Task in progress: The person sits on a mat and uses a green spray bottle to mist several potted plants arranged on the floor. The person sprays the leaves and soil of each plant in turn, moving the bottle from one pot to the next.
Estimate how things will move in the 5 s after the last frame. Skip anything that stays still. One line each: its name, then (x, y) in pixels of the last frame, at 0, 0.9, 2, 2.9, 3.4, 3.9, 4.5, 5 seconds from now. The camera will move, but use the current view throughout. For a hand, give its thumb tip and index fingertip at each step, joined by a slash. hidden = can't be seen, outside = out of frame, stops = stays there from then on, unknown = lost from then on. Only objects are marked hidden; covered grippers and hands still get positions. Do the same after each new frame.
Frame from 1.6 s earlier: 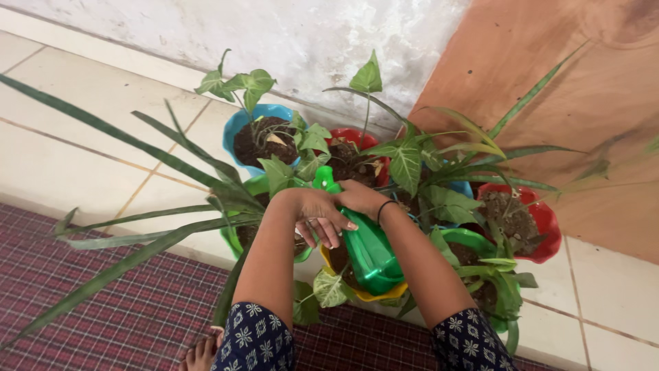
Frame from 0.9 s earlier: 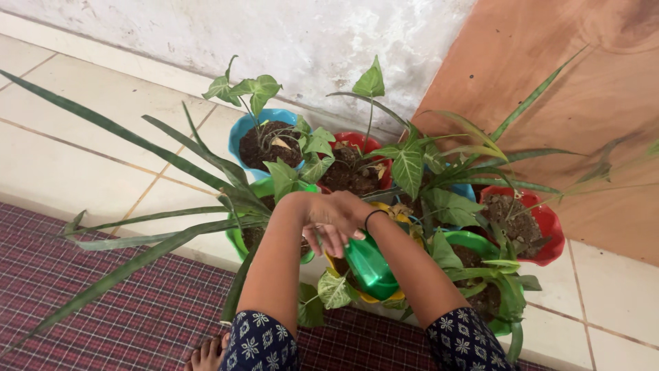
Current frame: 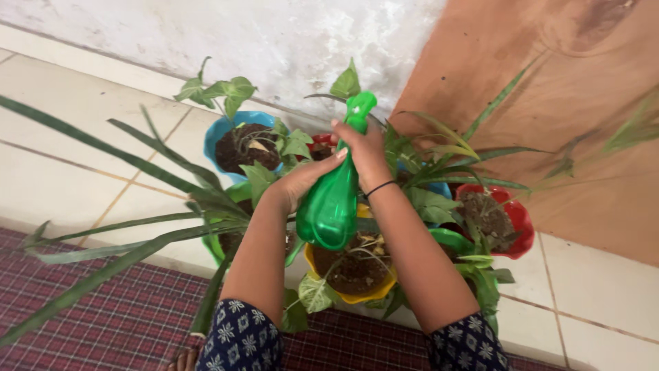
green spray bottle: (338, 183) (578, 222) (538, 265) (525, 230) (524, 239) (505, 259) (487, 248) (491, 253)
left hand: (341, 153)/(349, 173) (618, 224)/(610, 207) (566, 263)/(546, 255) (548, 235)/(520, 226) (545, 243)/(523, 242) (530, 262)/(498, 241) (512, 254)/(488, 235) (515, 258)/(494, 239)
right hand: (336, 123)/(341, 125) (588, 150)/(578, 134) (539, 214)/(530, 214) (536, 175)/(530, 168) (546, 184)/(540, 180) (489, 202)/(480, 197) (475, 196)/(470, 194) (486, 203)/(477, 195)

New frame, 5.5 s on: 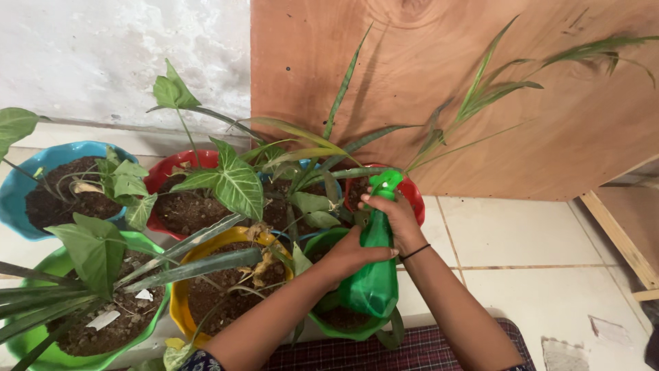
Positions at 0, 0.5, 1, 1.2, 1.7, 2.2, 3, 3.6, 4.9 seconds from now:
green spray bottle: (375, 250) (403, 255) (403, 255) (398, 247) (395, 228) (361, 230) (234, 237) (214, 245) (361, 309)
left hand: (391, 253)/(379, 236) (416, 255)/(406, 241) (416, 254)/(410, 244) (408, 241)/(403, 241) (407, 236)/(391, 219) (371, 246)/(360, 218) (237, 253)/(244, 218) (208, 251)/(216, 230) (362, 308)/(359, 294)
right hand: (370, 198)/(370, 190) (404, 201)/(402, 202) (410, 195)/(406, 198) (411, 192)/(405, 193) (389, 174)/(386, 164) (350, 165)/(351, 155) (165, 185)/(161, 163) (147, 206)/(140, 188) (323, 255)/(324, 246)

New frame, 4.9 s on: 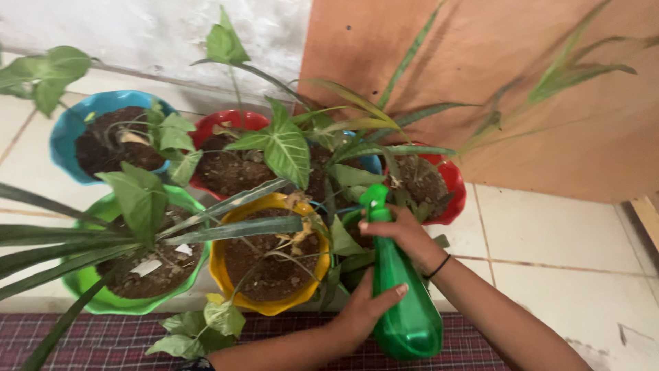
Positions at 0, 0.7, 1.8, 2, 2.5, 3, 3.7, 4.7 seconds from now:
green spray bottle: (397, 283) (438, 196) (423, 194) (398, 204) (398, 214) (396, 213) (391, 204) (386, 202)
left hand: (402, 283)/(394, 269) (449, 196)/(425, 190) (440, 176)/(434, 179) (418, 188)/(418, 195) (416, 202)/(416, 206) (414, 204)/(412, 206) (411, 198)/(407, 187) (412, 186)/(402, 184)
right hand: (365, 226)/(363, 217) (436, 143)/(432, 144) (426, 132)/(420, 132) (416, 152)/(415, 154) (418, 166)/(419, 168) (412, 164)/(413, 165) (407, 150)/(405, 156) (399, 146)/(393, 145)

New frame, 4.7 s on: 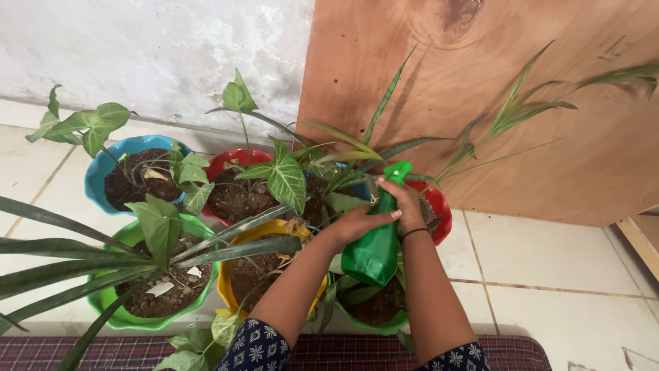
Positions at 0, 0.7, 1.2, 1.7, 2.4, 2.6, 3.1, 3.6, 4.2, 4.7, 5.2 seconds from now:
green spray bottle: (377, 230) (378, 235) (376, 238) (383, 226) (406, 244) (403, 244) (404, 233) (376, 239) (356, 240) (391, 238) (387, 243)
left hand: (396, 214)/(390, 214) (397, 226)/(393, 223) (388, 225)/(375, 222) (394, 228)/(379, 222) (411, 235)/(401, 233) (407, 233)/(398, 230) (406, 224)/(392, 231) (384, 231)/(381, 239) (370, 212)/(362, 217) (395, 228)/(388, 228) (393, 229)/(384, 230)
right hand: (385, 181)/(381, 180) (377, 187)/(371, 183) (364, 192)/(362, 192) (400, 183)/(401, 186) (432, 204)/(435, 208) (429, 207)/(429, 208) (433, 193)/(433, 190) (376, 189)/(373, 194) (363, 190)/(363, 195) (414, 196)/(416, 196) (413, 204)/(415, 204)

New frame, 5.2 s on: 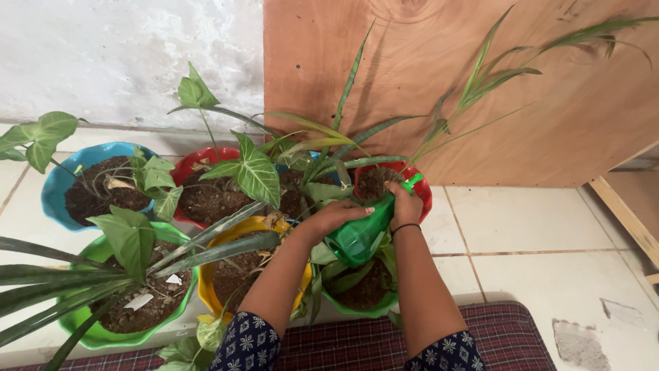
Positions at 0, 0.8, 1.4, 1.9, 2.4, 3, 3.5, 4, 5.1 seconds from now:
green spray bottle: (368, 226) (366, 225) (368, 214) (358, 159) (229, 202) (234, 208) (233, 196) (179, 220) (187, 228)
left hand: (370, 211)/(363, 214) (366, 212)/(360, 214) (373, 208)/(368, 214) (377, 157)/(343, 114) (245, 166)/(245, 128) (266, 167)/(251, 152) (239, 133)/(241, 137) (174, 143)/(180, 154) (130, 171)/(150, 187)
right hand: (389, 184)/(392, 183) (388, 184)/(392, 184) (386, 166)/(387, 168) (375, 70)/(369, 77) (209, 119)/(217, 121) (267, 92)/(270, 93) (235, 116)/(241, 104) (155, 230)/(163, 210) (181, 227)/(190, 218)

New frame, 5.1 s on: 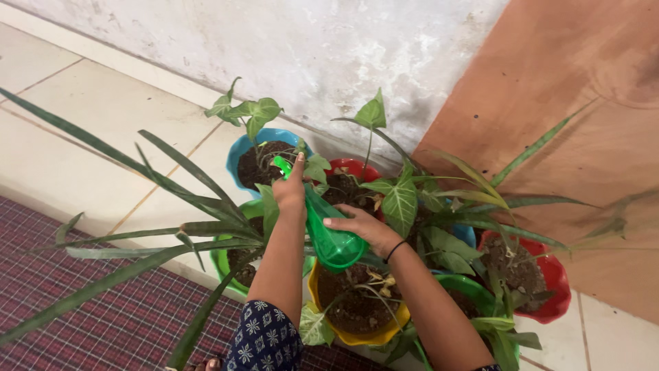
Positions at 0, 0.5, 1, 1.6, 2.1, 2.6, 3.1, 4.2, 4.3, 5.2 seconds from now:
green spray bottle: (323, 220) (310, 218) (311, 217) (337, 219) (329, 218) (326, 219) (336, 221) (361, 295) (370, 297) (517, 306)
left hand: (302, 155)/(306, 172) (282, 162)/(276, 182) (294, 162)/(283, 170) (305, 181)/(284, 207) (294, 185)/(283, 211) (290, 184)/(273, 213) (312, 171)/(296, 186) (407, 263)/(403, 264) (416, 268)/(408, 271) (554, 307)/(521, 279)
right hand: (327, 220)/(328, 212) (318, 214)/(323, 211) (315, 228)/(323, 216) (352, 215)/(348, 205) (346, 210)/(344, 200) (343, 210)/(341, 201) (351, 211)/(348, 215) (405, 251)/(394, 263) (418, 263)/(406, 270) (577, 287)/(569, 260)

